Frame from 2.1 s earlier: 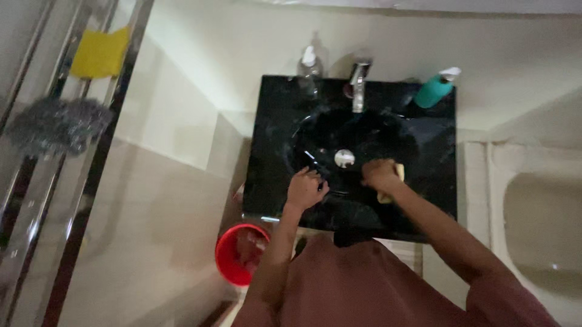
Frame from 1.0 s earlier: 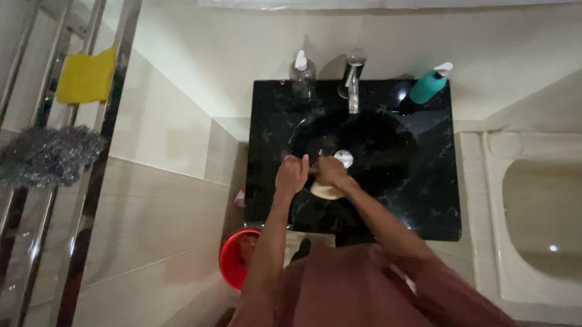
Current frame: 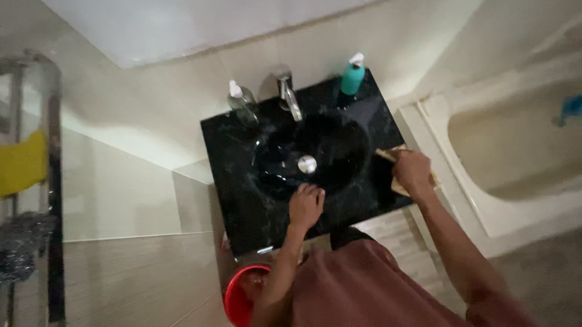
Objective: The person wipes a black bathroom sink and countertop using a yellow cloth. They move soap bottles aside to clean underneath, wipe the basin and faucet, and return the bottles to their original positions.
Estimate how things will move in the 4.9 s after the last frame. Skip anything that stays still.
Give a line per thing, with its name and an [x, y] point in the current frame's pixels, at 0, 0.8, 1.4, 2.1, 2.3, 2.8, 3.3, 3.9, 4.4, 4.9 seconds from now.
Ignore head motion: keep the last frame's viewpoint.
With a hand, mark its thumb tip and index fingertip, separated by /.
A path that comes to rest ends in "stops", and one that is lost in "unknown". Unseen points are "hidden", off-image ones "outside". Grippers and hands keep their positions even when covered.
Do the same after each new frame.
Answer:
pale yellow cloth: [406, 174] [376, 192] [390, 191] [409, 206] [411, 188] [417, 181] [410, 150] [404, 111] [410, 137] [407, 149]
left hand: [322, 191]/[320, 191] [343, 208]/[339, 188] [375, 185]/[375, 167] [380, 181]/[384, 166] [387, 174]/[387, 157] [390, 151]/[378, 136] [390, 141]/[379, 126] [392, 120]/[379, 103] [391, 122]/[377, 107] [391, 171]/[378, 157]
right hand: [394, 165]/[385, 157] [369, 193]/[370, 182] [389, 180]/[391, 169] [407, 196]/[404, 182] [412, 179]/[409, 167] [420, 170]/[416, 160] [410, 136]/[411, 131] [402, 98]/[404, 87] [403, 125]/[402, 119] [395, 136]/[388, 131]

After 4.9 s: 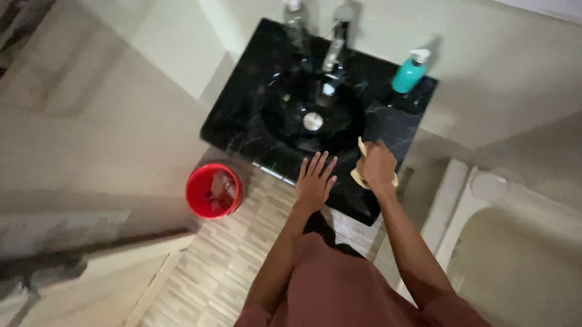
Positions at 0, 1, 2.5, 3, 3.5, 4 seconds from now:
pale yellow cloth: [366, 173] [289, 164] [285, 160] [291, 155] [285, 153] [281, 161]
left hand: [334, 177]/[334, 158] [272, 154]/[245, 139] [255, 146]/[248, 133] [275, 159]/[264, 146] [262, 144]/[259, 137] [275, 152]/[267, 144]
right hand: [366, 154]/[364, 145] [283, 148]/[285, 146] [296, 153]/[294, 135] [293, 135]/[296, 132] [295, 141]/[309, 135] [279, 142]/[290, 141]

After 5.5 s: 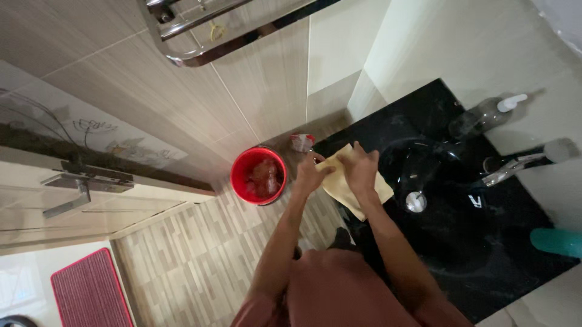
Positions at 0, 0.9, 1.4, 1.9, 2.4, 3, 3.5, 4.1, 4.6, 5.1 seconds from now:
pale yellow cloth: [353, 182] [339, 175] [351, 159] [351, 161] [348, 181] [350, 211] [360, 182] [361, 177] [362, 178] [395, 207]
left hand: [334, 168]/[321, 158] [325, 155]/[323, 150] [331, 149]/[322, 147] [329, 154]/[326, 135] [336, 171]/[331, 155] [342, 189]/[337, 185] [351, 162]/[342, 162] [334, 157]/[327, 157] [333, 172]/[330, 170] [331, 170]/[335, 151]
right hand: [340, 158]/[344, 150] [349, 156]/[349, 137] [343, 134]/[348, 131] [343, 131]/[343, 130] [345, 161]/[351, 163] [351, 193]/[362, 184] [351, 179]/[355, 167] [318, 193]/[341, 154] [349, 192]/[350, 167] [393, 221]/[389, 211]

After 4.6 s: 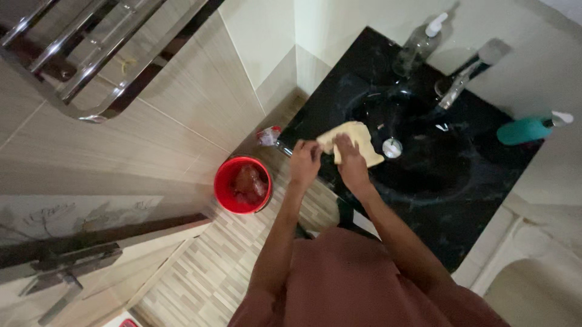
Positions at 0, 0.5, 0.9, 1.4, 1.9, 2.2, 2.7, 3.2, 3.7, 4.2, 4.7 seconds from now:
pale yellow cloth: [351, 144] [391, 161] [394, 173] [426, 179] [386, 174] [364, 139] [468, 237] [431, 245] [423, 221] [412, 204] [406, 205]
left hand: [321, 148]/[317, 147] [318, 147]/[316, 128] [358, 171]/[366, 156] [375, 175]/[374, 173] [342, 128]/[341, 108] [337, 120]/[338, 98] [363, 166]/[371, 154] [404, 204]/[419, 187] [424, 209]/[429, 210] [424, 201]/[428, 195] [404, 194]/[405, 185]
right hand: [343, 162]/[335, 137] [393, 175]/[386, 166] [388, 186]/[379, 173] [401, 196]/[396, 183] [361, 182]/[361, 158] [340, 137]/[343, 121] [443, 222]/[445, 214] [415, 232]/[422, 218] [460, 230]/[483, 232] [445, 217]/[447, 221] [444, 214]/[451, 215]

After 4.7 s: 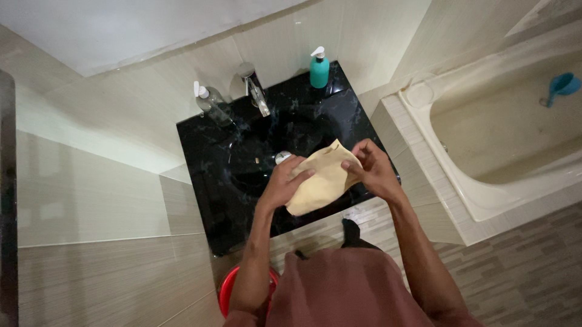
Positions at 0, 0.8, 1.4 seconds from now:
pale yellow cloth: [321, 178] [337, 162] [342, 153]
left hand: [314, 172]/[310, 164] [321, 171]/[304, 156] [330, 154]/[314, 137]
right hand: [343, 161]/[350, 156] [359, 169]/[367, 165] [361, 153]/[373, 157]

